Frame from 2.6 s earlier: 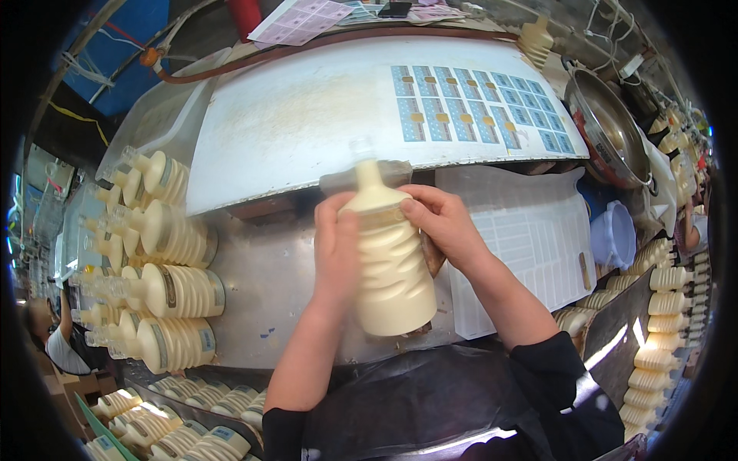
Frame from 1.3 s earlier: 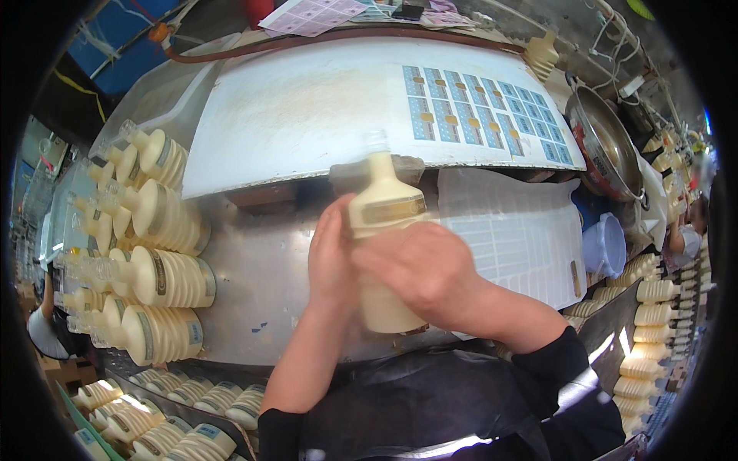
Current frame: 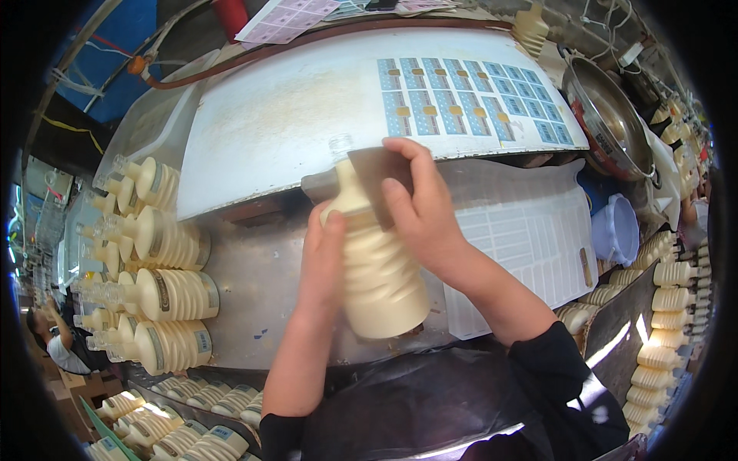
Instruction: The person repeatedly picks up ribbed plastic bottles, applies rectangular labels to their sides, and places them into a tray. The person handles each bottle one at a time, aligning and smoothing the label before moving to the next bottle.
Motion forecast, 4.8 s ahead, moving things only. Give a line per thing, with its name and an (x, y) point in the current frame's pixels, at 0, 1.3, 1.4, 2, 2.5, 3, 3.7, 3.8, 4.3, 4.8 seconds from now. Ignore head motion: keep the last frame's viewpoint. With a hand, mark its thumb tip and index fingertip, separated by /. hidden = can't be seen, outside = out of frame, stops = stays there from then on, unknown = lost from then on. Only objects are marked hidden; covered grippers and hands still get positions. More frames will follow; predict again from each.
cream ribbed plastic bottle: (376, 259) (373, 263) (380, 276) (375, 254) (384, 242) (367, 251) stops
flat brown scraper: (378, 179) (345, 165) (331, 171) (398, 165) (405, 165) (411, 166) (508, 227) (489, 275) (464, 309) (442, 335)
blue rectangular label with gold emblem: (499, 120) (499, 120) (499, 120) (499, 120) (499, 120) (499, 120) (493, 159) (458, 206) (391, 315) (389, 307)
left hand: (332, 209)/(347, 200) (307, 209)/(356, 187) (321, 209)/(350, 190) (324, 225)/(344, 203) (297, 227)/(330, 196) (316, 218)/(339, 209) (370, 317)/(335, 284) (372, 319)/(336, 283) (365, 301)/(339, 271) (366, 296)/(334, 265)
right hand: (392, 180)/(393, 140) (356, 186)/(353, 141) (348, 193)/(342, 150) (407, 174)/(413, 135) (289, 195)/(300, 186) (426, 174)/(428, 140) (500, 181)/(492, 171) (469, 232)/(458, 218) (433, 319)/(422, 314) (409, 292)/(405, 272)

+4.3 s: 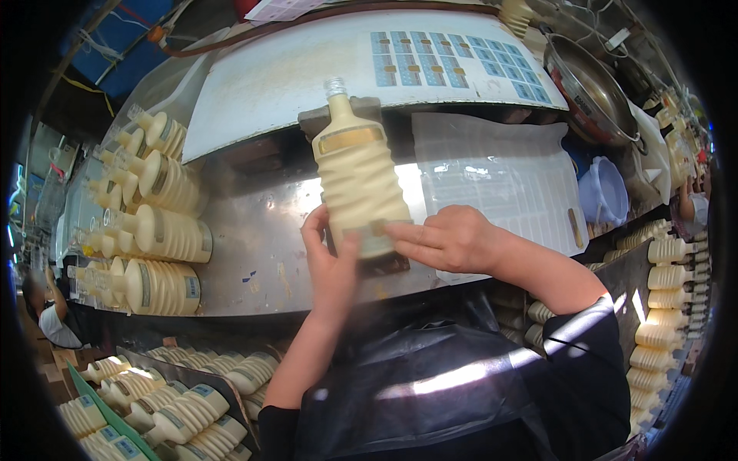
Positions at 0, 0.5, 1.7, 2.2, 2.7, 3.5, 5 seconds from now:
flat brown scraper: (450, 243) (430, 276) (432, 275) (427, 278) (429, 278) (429, 278) (397, 243)
left hand: (352, 231)/(328, 207) (353, 226)/(325, 202) (349, 230)/(327, 202) (360, 230)/(326, 201) (361, 231)/(328, 200) (338, 237)/(320, 205) (349, 232)/(323, 205)
right hand: (419, 250)/(407, 241) (395, 225)/(393, 213) (393, 223)/(400, 205) (386, 232)/(396, 209) (388, 231)/(395, 205) (397, 225)/(390, 203) (407, 232)/(416, 213)

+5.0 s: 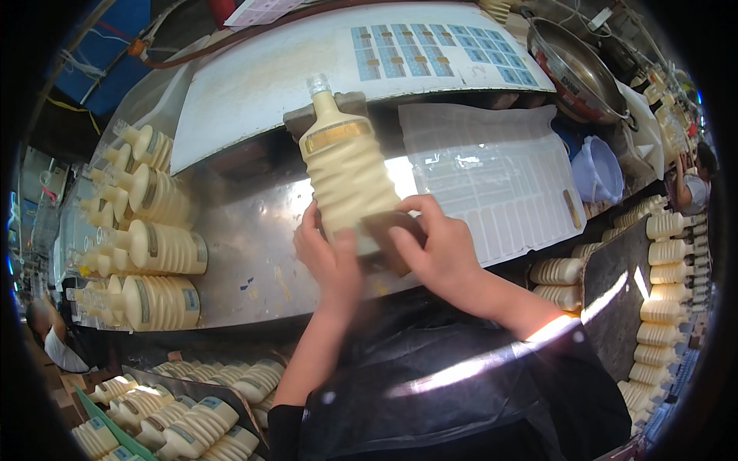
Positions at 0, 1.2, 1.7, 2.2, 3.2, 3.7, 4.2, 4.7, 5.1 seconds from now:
cream ribbed plastic bottle: (349, 179) (359, 174) (351, 179) (346, 177) (348, 181) (353, 181) (355, 185) (344, 217) (339, 196)
flat brown scraper: (392, 237) hidden (406, 226) (408, 234) (386, 247) (414, 178) (391, 136) (418, 191) (433, 250)
blue rectangular label with gold emblem: (363, 239) (395, 217) (372, 232) (364, 235) (358, 240) (371, 237) (373, 242) hidden hidden
left hand: (342, 230)/(314, 206) (371, 237)/(345, 205) (371, 250)/(329, 210) (329, 228)/(316, 203) (331, 227)/(317, 203) (319, 197)/(296, 172) (297, 141)/(313, 134) (335, 219)/(322, 174) (317, 115)/(288, 120)
right hand: (400, 226)/(408, 205) (389, 275)/(375, 258) (401, 218)/(408, 203) (410, 222)/(413, 205) (395, 234)/(396, 217) (416, 160)/(414, 149) (398, 127)/(393, 115) (412, 171)/(392, 168) (399, 209)/(392, 199)

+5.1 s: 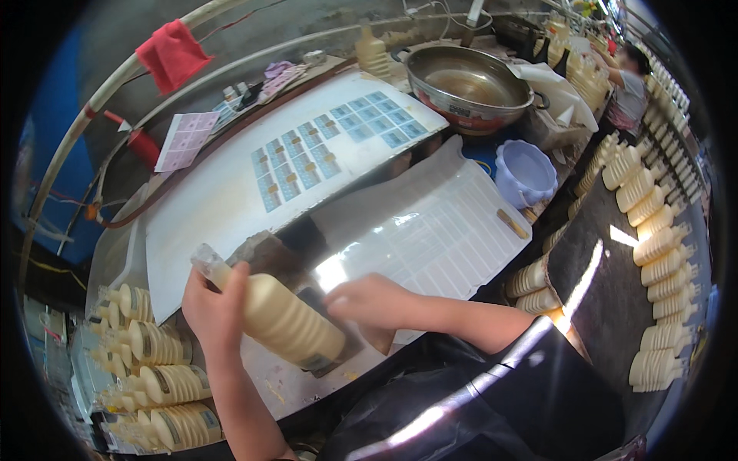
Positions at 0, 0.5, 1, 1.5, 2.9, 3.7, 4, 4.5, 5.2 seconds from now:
cream ribbed plastic bottle: (283, 319) (278, 303) stops
flat brown scraper: (376, 334) (397, 340) (416, 344) (434, 348) (448, 254) (602, 144) (575, 177) (516, 235) (454, 299)
translucent white cover sheet: (421, 236) (416, 246) (415, 234) (416, 236) (452, 191) (527, 110) (571, 73) (558, 85) (558, 85)
left hand: (235, 271)/(218, 279) (236, 301)/(222, 282) (402, 351)/(409, 342) (385, 316)/(390, 310) (402, 332)/(382, 311) (400, 333)/(380, 312) (398, 335)/(379, 315) (395, 337)/(375, 318) (419, 300)/(408, 274)
right hand: (332, 315)/(328, 304) (421, 341)/(419, 330) (427, 309)/(428, 307) (404, 329)/(408, 315) (439, 236)/(448, 223) (583, 100)/(571, 92) (622, 71)/(617, 64) (495, 194)/(488, 190) (442, 269)/(436, 261)

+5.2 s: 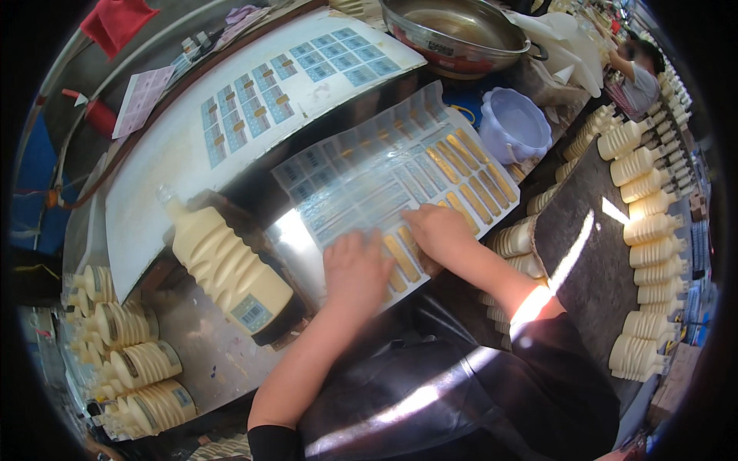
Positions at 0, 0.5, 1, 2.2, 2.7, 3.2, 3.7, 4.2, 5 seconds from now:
cream ribbed plastic bottle: (226, 267) (226, 267) (226, 267) (226, 267) (237, 267) stops
flat brown scraper: (429, 260) (425, 250) (432, 272) (267, 260) (267, 258) (271, 261) (278, 248) (276, 259) (266, 262)
narrow blue strip label: (378, 216) (371, 231) (318, 292) (114, 253) (125, 252) (144, 247) (147, 247) (154, 245) (137, 251)
left hand: (388, 261)/(377, 231) (386, 261)/(378, 232) (376, 256)/(368, 249) (195, 249)/(196, 247) (196, 247)/(195, 236) (194, 247)/(200, 235) (189, 257)/(199, 237) (193, 253)/(201, 236) (192, 250)/(202, 235)
right hand: (416, 226)/(410, 216) (403, 219)/(400, 212) (390, 240)/(387, 236) (225, 234)/(218, 219) (227, 225)/(220, 209) (220, 229)/(235, 210) (228, 214)/(230, 211) (228, 222)/(232, 214) (216, 232)/(235, 210)

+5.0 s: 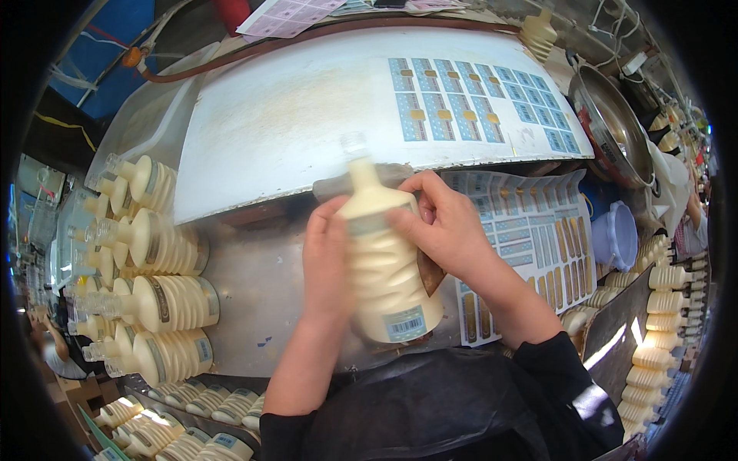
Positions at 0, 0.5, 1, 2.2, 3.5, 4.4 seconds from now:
flat brown scraper: (430, 271) (446, 262) (451, 260) (438, 270) (439, 268) (449, 273)
narrow blue strip label: (375, 222) (379, 220) (390, 220) (372, 223) (378, 222) (389, 218)
left hand: (334, 214)/(346, 200) (324, 217)/(343, 198) (319, 224)/(340, 202) (326, 218)/(344, 203) (340, 216)/(352, 204) (336, 220)/(353, 216)
right hand: (390, 214)/(405, 196) (405, 206)/(403, 197) (425, 208)/(404, 205) (401, 209)/(387, 204) (398, 211)/(390, 205) (411, 219)/(409, 199)

